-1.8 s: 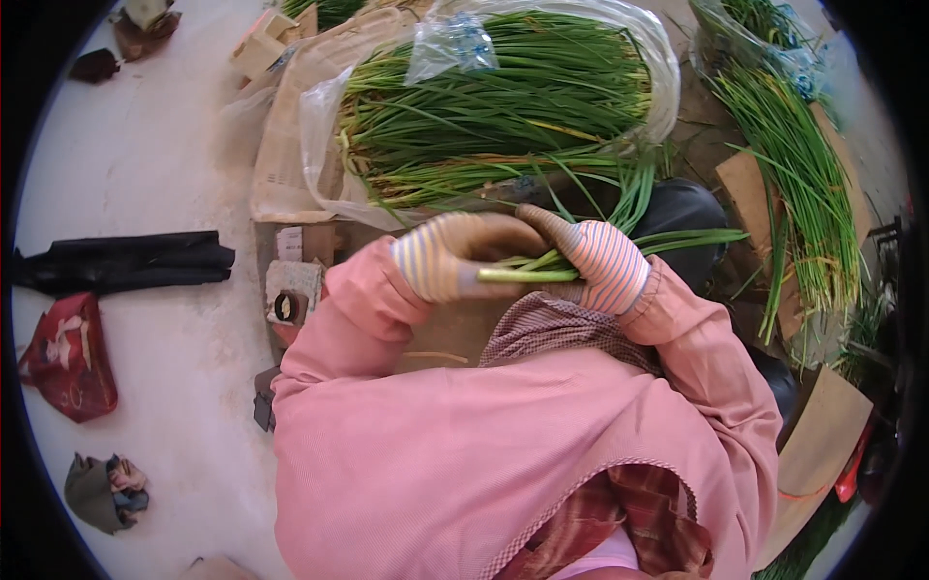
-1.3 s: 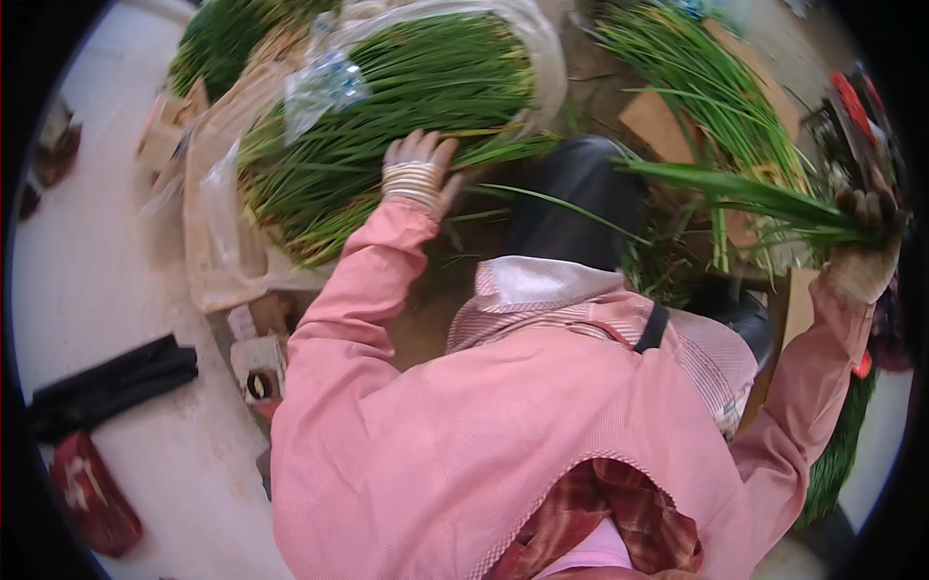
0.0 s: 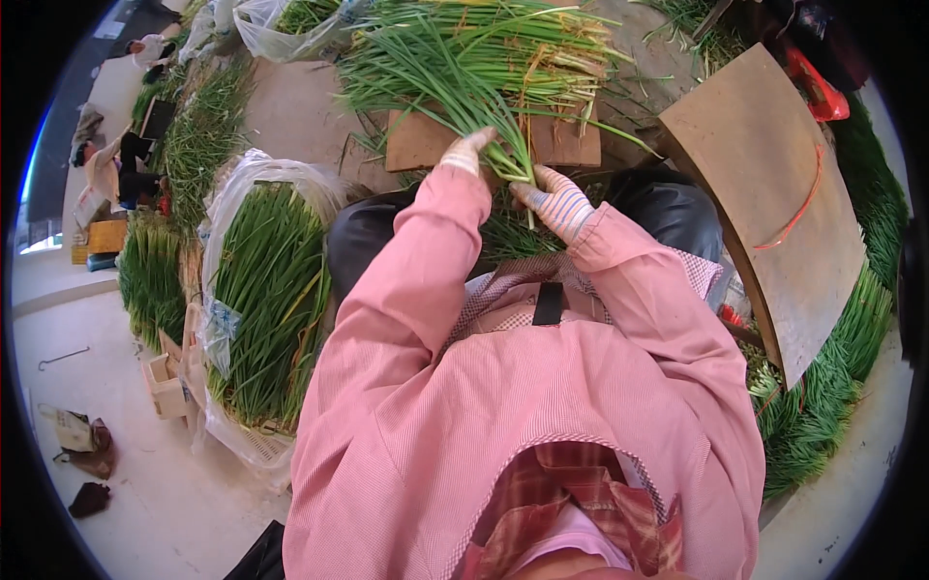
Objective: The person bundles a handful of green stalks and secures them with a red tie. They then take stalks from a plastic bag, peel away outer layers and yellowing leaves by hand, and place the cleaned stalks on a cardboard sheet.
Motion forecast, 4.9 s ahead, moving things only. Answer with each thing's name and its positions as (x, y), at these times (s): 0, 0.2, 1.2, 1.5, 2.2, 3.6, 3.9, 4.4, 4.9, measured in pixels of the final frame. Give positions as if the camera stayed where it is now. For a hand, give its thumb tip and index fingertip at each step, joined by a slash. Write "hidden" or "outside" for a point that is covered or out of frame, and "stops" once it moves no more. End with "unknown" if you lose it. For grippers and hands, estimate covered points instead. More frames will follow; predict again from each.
handful of green stalks: (462, 104) (463, 133) (469, 146) (475, 144) (473, 152) (370, 165) (440, 179) (460, 158) (373, 145)
left hand: (490, 128)/(499, 130) (478, 161)/(479, 151) (493, 185)/(479, 157) (486, 201)/(470, 178) (496, 225)/(475, 189) (412, 203)/(397, 184) (488, 201)/(492, 197) (494, 178)/(500, 186) (392, 167)/(423, 157)
right hand: (511, 187)/(506, 176) (527, 176)/(516, 183) (514, 212)/(511, 199) (520, 202)/(517, 201) (518, 205)/(519, 206) (584, 164)/(579, 163) (548, 202)/(545, 197) (534, 206)/(538, 188) (526, 89)/(513, 39)

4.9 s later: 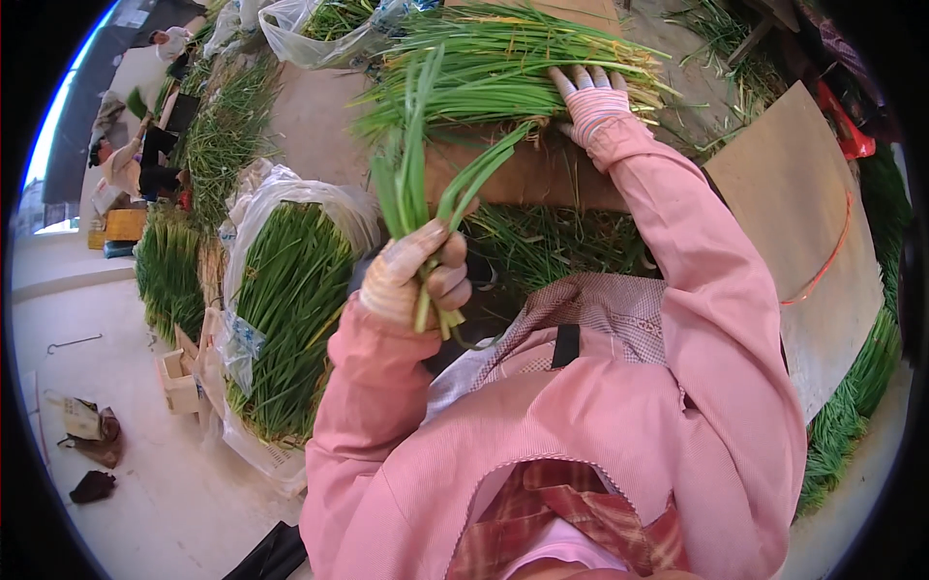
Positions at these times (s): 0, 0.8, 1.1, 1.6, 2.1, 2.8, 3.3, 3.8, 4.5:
handful of green stalks: (414, 196) (454, 159) (484, 178) (463, 170) (465, 147) (467, 149) (249, 133) (481, 175) (401, 194)
left hand: (435, 224)/(467, 211) (491, 182)/(500, 171) (529, 205)/(535, 199) (519, 186)/(513, 182) (496, 168)/(495, 151) (490, 164)/(496, 164) (311, 107)/(309, 94) (532, 202)/(532, 187) (455, 205)/(453, 189)
right hand: (566, 121)/(555, 67) (558, 185)/(546, 179) (544, 222)/(537, 218) (540, 210)/(539, 204) (584, 243)/(582, 229) (552, 270)/(552, 267) (593, 298)/(598, 287) (549, 247)/(545, 237) (538, 267)/(535, 256)

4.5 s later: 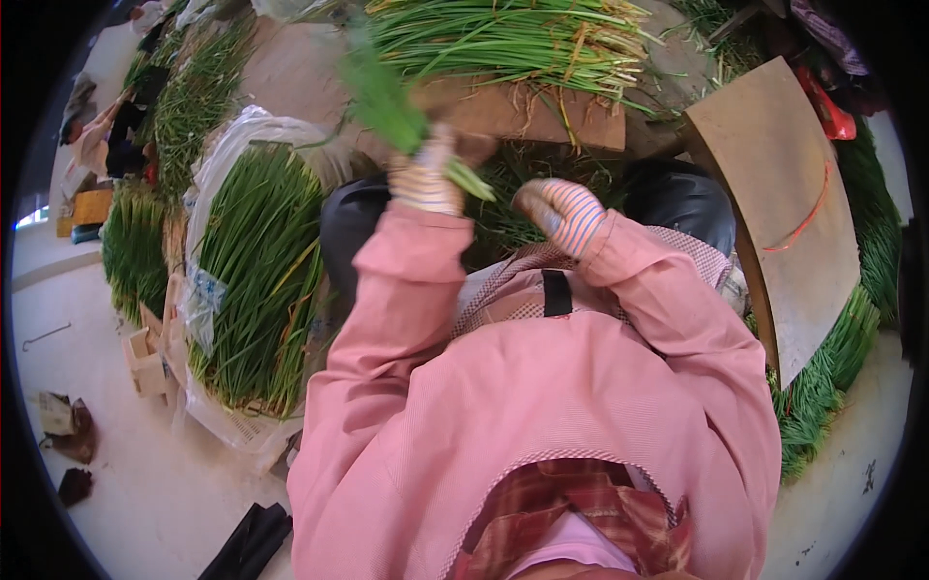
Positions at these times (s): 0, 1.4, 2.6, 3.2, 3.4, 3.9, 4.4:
handful of green stalks: (392, 113) (457, 47) (449, 43) (407, 37) (406, 36) (365, 42) (458, 53)
loose pile of green stalks with withered leaves: (501, 41) (516, 25) (481, 13) (500, 10) (489, 9) (498, 13) (507, 19)
left hand: (449, 124)/(446, 113) (518, 72)/(516, 62) (521, 76)/(515, 65) (472, 43)/(468, 32) (480, 50)/(478, 39) (442, 44)/(437, 31) (511, 65)/(506, 55)
right hand: (528, 200)/(524, 190) (616, 33)/(624, 26) outside (573, 88)/(572, 48) (572, 43)/(566, 39) (602, 28)/(604, 22) (563, 102)/(564, 70)

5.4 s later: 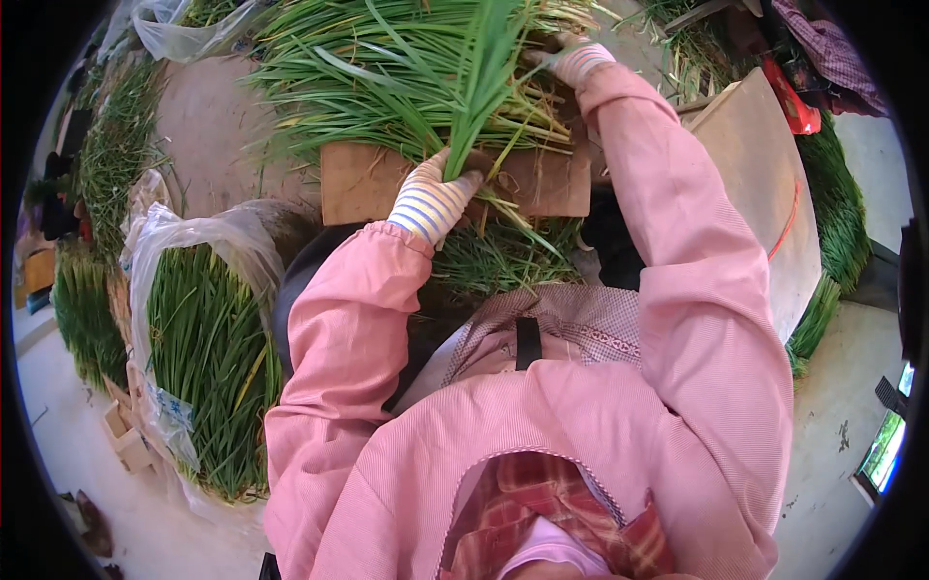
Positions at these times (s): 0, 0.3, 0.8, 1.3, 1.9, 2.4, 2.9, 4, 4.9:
handful of green stalks: (476, 94) (391, 75) (435, 66) (429, 60) (304, 85) (307, 216) (432, 193) (416, 189) (421, 202)
left hand: (477, 176)/(483, 162) (449, 108)/(449, 90) (487, 84)/(487, 71) (489, 72)/(489, 56) (387, 85)/(383, 64) (399, 211)/(400, 195) (493, 242)/(483, 239) (483, 227)/(471, 222) (466, 239)/(476, 228)
right hand: (531, 55)/(551, 40) (593, 105)/(590, 89) (563, 172)/(567, 163) (606, 177)/(610, 158) (624, 141)/(629, 127) (870, 124)/(852, 111) (523, 296)/(511, 273) (532, 225)/(527, 224) (511, 266)/(504, 268)

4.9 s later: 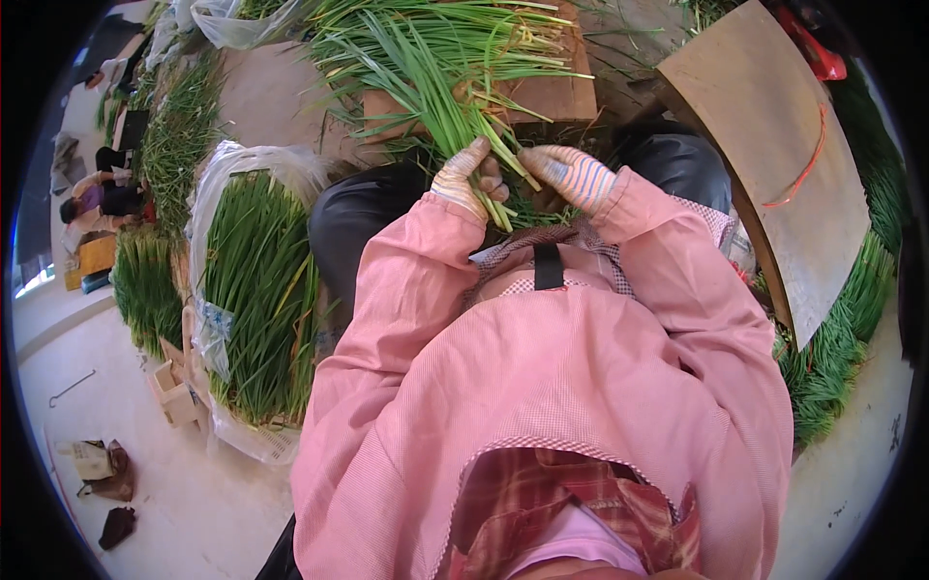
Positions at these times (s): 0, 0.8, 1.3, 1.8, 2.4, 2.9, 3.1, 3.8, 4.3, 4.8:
handful of green stalks: (438, 113) (450, 124) (408, 145) (168, 142) (426, 108) (396, 105) (279, 120) (402, 73) (320, 57) (269, 156)
left hand: (479, 139)/(490, 135) (502, 156)/(491, 151) (432, 188)/(445, 178) (198, 150)/(227, 115) (484, 158)/(483, 141) (473, 122)/(463, 111) (340, 103)/(338, 101) (467, 80)/(471, 71) (381, 39)/(375, 39) (339, 121)/(330, 110)
right hand: (521, 159)/(520, 169) (515, 194)/(515, 196) (500, 119)/(496, 91) (508, 103)/(497, 78) (483, 136)/(474, 127) (530, 115)/(513, 117) (534, 171)/(523, 172) (535, 107)/(537, 100) (575, 26)/(574, 15) unknown

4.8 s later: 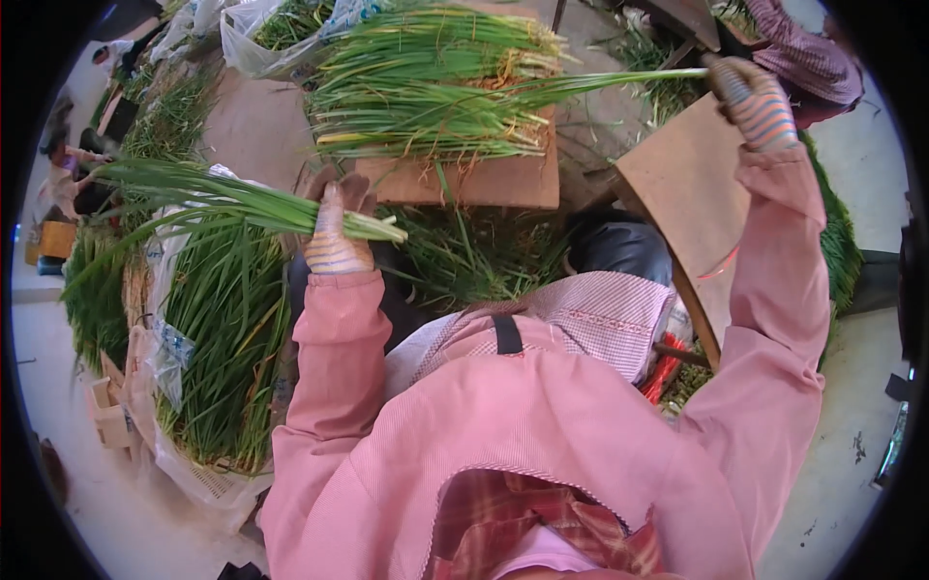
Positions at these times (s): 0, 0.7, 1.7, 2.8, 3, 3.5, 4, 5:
handful of green stalks: (261, 206) (374, 195) (318, 197) (403, 214) (403, 208) (266, 199) (301, 199) (419, 201)
left hand: (331, 188)/(322, 175) (406, 212)/(411, 197) (390, 209)/(389, 198) (452, 236)/(458, 235) (455, 238)/(454, 233) (331, 187)/(324, 186) (359, 186)/(358, 167) (465, 221)/(462, 230)
right hand: (707, 61)/(699, 57) (485, 254)/(479, 264) (624, 134)/(632, 142) (481, 257)/(470, 263) (467, 247)/(462, 250) (495, 286)/(497, 278) (515, 152)/(516, 137) (503, 280)/(496, 270)

